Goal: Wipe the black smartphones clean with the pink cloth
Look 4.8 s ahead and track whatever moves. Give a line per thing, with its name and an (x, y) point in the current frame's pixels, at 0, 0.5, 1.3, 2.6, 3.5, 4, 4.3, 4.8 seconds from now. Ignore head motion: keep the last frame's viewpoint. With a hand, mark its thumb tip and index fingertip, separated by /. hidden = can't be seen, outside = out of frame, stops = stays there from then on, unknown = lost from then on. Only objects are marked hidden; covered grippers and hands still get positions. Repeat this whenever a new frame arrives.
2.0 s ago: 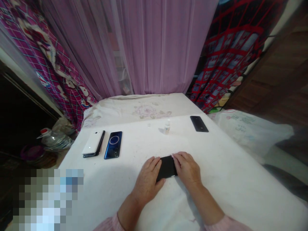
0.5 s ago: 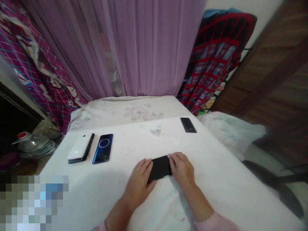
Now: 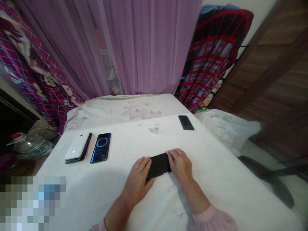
small pale pink wipe: (167, 153) (167, 153) (166, 156) (164, 159) (169, 164) (167, 157) (168, 159) (169, 161)
right hand: (170, 153)/(167, 153) (169, 153)/(166, 154) (169, 157)/(166, 157) (168, 160)/(165, 159) (173, 165)/(169, 165) (170, 157)/(167, 158) (172, 161)/(168, 162) (172, 162)/(169, 162)

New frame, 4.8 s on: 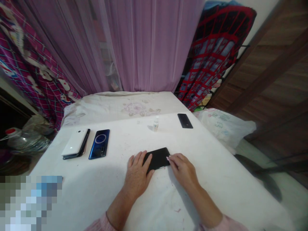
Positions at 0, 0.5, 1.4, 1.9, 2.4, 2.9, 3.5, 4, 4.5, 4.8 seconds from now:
small pale pink wipe: (167, 158) (162, 159) (165, 161) (166, 159) (163, 157) (163, 156) (164, 153) (166, 151) (165, 150) (160, 152)
right hand: (171, 159)/(167, 159) (166, 160)/(162, 160) (168, 161)/(164, 161) (169, 160)/(166, 160) (167, 158)/(163, 159) (166, 157)/(163, 158) (167, 153)/(164, 155) (168, 152)/(165, 153) (167, 151)/(164, 152) (163, 152)/(160, 153)

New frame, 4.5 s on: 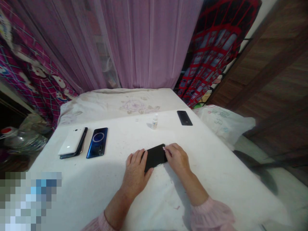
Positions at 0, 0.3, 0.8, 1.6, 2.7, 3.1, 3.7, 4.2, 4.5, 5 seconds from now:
small pale pink wipe: (164, 148) (159, 150) (160, 148) (159, 145) (157, 147) (160, 148) (161, 151) (162, 152) (163, 153) (164, 155)
right hand: (166, 149)/(163, 150) (162, 150)/(159, 151) (163, 149)/(160, 150) (161, 146)/(158, 147) (160, 148)/(157, 148) (162, 148)/(159, 149) (164, 151)/(161, 152) (165, 153)/(162, 154) (166, 154)/(163, 154) (166, 157)/(163, 157)

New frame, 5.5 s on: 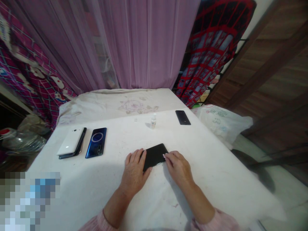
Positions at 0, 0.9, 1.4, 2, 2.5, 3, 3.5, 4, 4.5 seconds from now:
small pale pink wipe: (164, 155) (168, 156) (162, 145) (166, 150) (164, 147) (157, 143) (161, 153) (161, 150) (162, 143)
right hand: (167, 157)/(164, 157) (171, 157)/(167, 157) (164, 146)/(161, 147) (169, 152)/(166, 152) (166, 148)/(163, 148) (160, 143)/(157, 144) (164, 155)/(160, 154) (162, 151)/(159, 152) (165, 144)/(162, 145)

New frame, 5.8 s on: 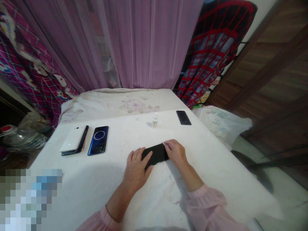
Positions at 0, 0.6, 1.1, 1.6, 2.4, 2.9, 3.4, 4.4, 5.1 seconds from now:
small pale pink wipe: (164, 143) (167, 148) (166, 148) (166, 148) (162, 142) (161, 143) (162, 152) (163, 152) (163, 154)
left hand: (150, 165)/(152, 152) (166, 193)/(163, 183) unknown
right hand: (166, 144)/(163, 144) (169, 150)/(166, 149) (169, 150)/(165, 149) (169, 151)/(165, 150) (164, 144)/(160, 146) (163, 144)/(160, 145) (166, 153)/(160, 152) (166, 153)/(161, 154) (167, 156)/(162, 157)

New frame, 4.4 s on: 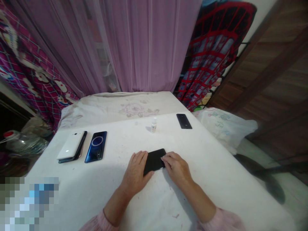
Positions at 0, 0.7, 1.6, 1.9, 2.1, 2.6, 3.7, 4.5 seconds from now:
black smartphone: (153, 161) (154, 162) (154, 163) (154, 162) (154, 162) (153, 162) (141, 161) (137, 157)
small pale pink wipe: (162, 158) (163, 161) (161, 151) (165, 162) (165, 162) (162, 151) (157, 150) (149, 155)
left hand: (152, 170)/(149, 153) (154, 174)/(149, 154) (155, 174)/(150, 154) (153, 173)/(149, 154) (153, 172)/(150, 154) (153, 172)/(150, 154) (137, 170)/(137, 153) (142, 165)/(138, 149)
right hand: (165, 159)/(160, 160) (166, 163)/(161, 163) (163, 151)/(160, 151) (168, 163)/(164, 162) (169, 164)/(165, 163) (165, 151)/(161, 152) (159, 150)/(155, 150) (152, 156)/(147, 158)

